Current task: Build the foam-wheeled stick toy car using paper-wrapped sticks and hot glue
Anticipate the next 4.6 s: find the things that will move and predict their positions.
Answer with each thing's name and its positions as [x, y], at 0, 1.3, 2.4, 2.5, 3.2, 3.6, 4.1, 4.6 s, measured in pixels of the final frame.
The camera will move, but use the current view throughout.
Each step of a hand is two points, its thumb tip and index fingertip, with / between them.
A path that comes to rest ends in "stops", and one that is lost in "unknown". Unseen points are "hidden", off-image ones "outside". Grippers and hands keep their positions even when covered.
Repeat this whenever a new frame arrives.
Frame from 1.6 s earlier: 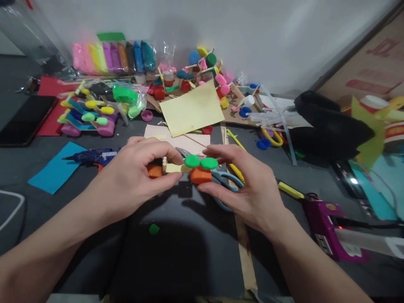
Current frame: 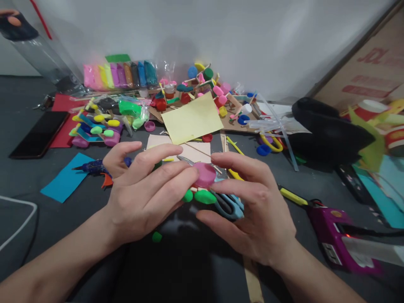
stick toy car with orange wheels and green clay pads: [188, 183] [187, 179] [180, 177] [179, 177] [169, 176] stops
small green clay lump: [157, 237] [157, 237] [157, 237] [157, 237] [157, 237] [149, 256] [169, 249] hidden
left hand: [182, 183]/[197, 177] [186, 181]/[194, 171] [180, 178]/[183, 171] [179, 179]/[182, 173] [145, 138]/[150, 143] [151, 144]/[153, 152] [178, 181]/[202, 188] [172, 184]/[200, 195]
right hand: [199, 206]/[205, 187] [200, 199]/[205, 168] [197, 182]/[199, 162] [200, 178]/[201, 160] [194, 193]/[189, 190] [155, 241]/[161, 241] [184, 223]/[173, 224] [170, 237]/[163, 228]

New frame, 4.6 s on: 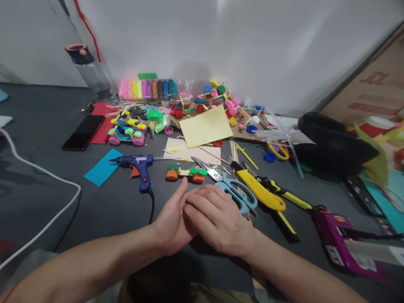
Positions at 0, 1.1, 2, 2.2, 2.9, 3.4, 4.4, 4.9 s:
small green clay lump: hidden [201, 193] hidden hidden [188, 210] [195, 213] stops
left hand: [188, 179]/[213, 187] [205, 185]/[211, 183] [222, 199]/[222, 205] [221, 200]/[219, 214] [196, 211]/[190, 211] [195, 212]/[196, 211] [174, 177]/[179, 162] [175, 178]/[180, 168]
right hand: [190, 215]/[182, 211] [202, 194]/[198, 188] [196, 203]/[193, 177] [206, 198]/[198, 173] [231, 164]/[224, 158] [226, 166]/[216, 162] [201, 181]/[200, 166] [203, 173]/[200, 169]

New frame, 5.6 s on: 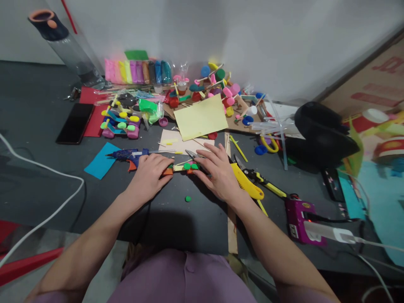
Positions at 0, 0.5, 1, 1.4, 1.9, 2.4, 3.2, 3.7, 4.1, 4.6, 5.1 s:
stick toy car with orange wheels and green clay pads: [180, 167] [180, 167] [179, 168] [180, 168] [186, 168] [184, 168] [186, 168] [188, 168] [188, 168] [179, 171] [179, 171]
left hand: [170, 172]/[174, 163] [171, 172]/[174, 163] [171, 174]/[173, 160] [171, 174]/[172, 160] [185, 172]/[189, 160] [185, 172]/[187, 160] [186, 169]/[189, 162] [185, 164]/[186, 162] [186, 164]/[186, 164] [168, 158]/[168, 159] [160, 148]/[164, 148]
right hand: [194, 169]/[193, 162] [194, 169]/[192, 162] [202, 168]/[199, 163] [202, 168]/[199, 165] [196, 171]/[192, 163] [192, 171]/[189, 163] [193, 173]/[189, 165] [193, 173]/[189, 167] [192, 172]/[188, 167] [220, 159]/[215, 159] [251, 164]/[245, 165]

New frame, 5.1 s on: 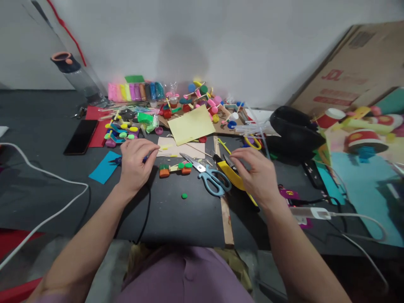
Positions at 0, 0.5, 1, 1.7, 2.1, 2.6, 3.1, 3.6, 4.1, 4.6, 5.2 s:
short bare wooden stick: hidden hidden hidden [178, 178] [175, 174] [176, 191] [180, 172] [171, 168] [170, 168] [170, 167] [167, 167]
left hand: [156, 149]/[159, 149] [152, 147]/[155, 149] [175, 172]/[180, 166] [178, 178]/[177, 189] [177, 175]/[176, 176] [181, 183]/[177, 189] [161, 157]/[163, 159] [167, 172]/[172, 165] [164, 171]/[166, 152] [165, 172]/[168, 152] [166, 161]/[168, 168]
right hand: [233, 156]/[229, 158] [204, 161]/[206, 153] [196, 168]/[191, 166] [178, 176]/[179, 182] [177, 170]/[181, 187] [170, 195]/[168, 181] [175, 176]/[177, 167] [168, 171]/[168, 163] [168, 169]/[169, 164] [168, 169]/[168, 164] [166, 167]/[163, 160]

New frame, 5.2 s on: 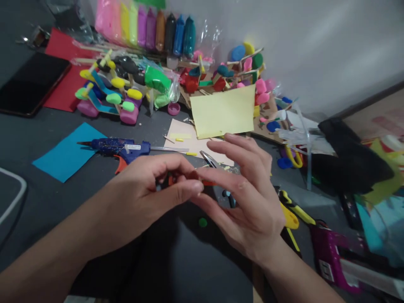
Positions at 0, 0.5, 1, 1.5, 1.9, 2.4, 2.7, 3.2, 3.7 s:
short bare wooden stick: [199, 187] [207, 183] [151, 132] hidden hidden hidden hidden hidden hidden
short yellow paper-wrapped stick: [179, 140] [179, 140] [179, 140] [180, 144] [181, 147] [182, 153] [187, 157] [199, 172] hidden
light blue scissors: [220, 175] [220, 175] [220, 175] [220, 175] [220, 175] [220, 175] [258, 208] hidden [269, 182]
left hand: [201, 176]/[197, 186] [216, 186]/[222, 194] [157, 122]/[155, 123] [173, 128]/[165, 130] [207, 161]/[184, 160] [211, 169]/[196, 170] [215, 175]/[218, 173] [229, 190]/[220, 185] [179, 150]/[178, 151]
right hand: [195, 185]/[196, 172] [210, 208]/[221, 179] [210, 147]/[208, 150] [176, 141]/[178, 131] [189, 156]/[190, 160] [247, 203]/[251, 201] [244, 201]/[244, 203] [285, 205]/[278, 196] [252, 189]/[254, 168]

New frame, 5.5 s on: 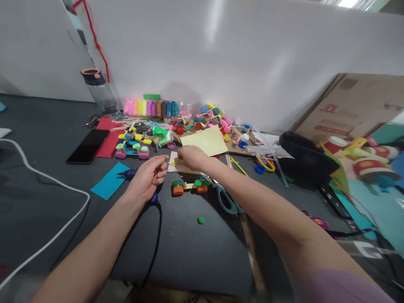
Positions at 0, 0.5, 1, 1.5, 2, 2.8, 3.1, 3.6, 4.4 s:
light blue scissors: [220, 192] [220, 192] [220, 192] [220, 192] [220, 192] [220, 192] [220, 192] [220, 186] [230, 194]
narrow pale yellow paper strip: hidden [180, 161] [188, 175] [210, 199] [215, 199] [210, 191] [208, 186] [203, 182] [178, 171]
left hand: [167, 154]/[170, 153] [173, 159]/[169, 159] [191, 175]/[187, 184] [206, 201]/[203, 208] [209, 208]/[204, 217] [207, 201]/[204, 205] [199, 191]/[199, 197] [196, 185]/[195, 192] [189, 173]/[185, 177]
right hand: [178, 164]/[177, 156] [177, 161]/[178, 154] [192, 179]/[194, 185] [207, 201]/[210, 209] [211, 201]/[213, 207] [210, 199]/[213, 208] [225, 187]/[223, 190] [223, 199]/[230, 202] [221, 219]/[220, 198]

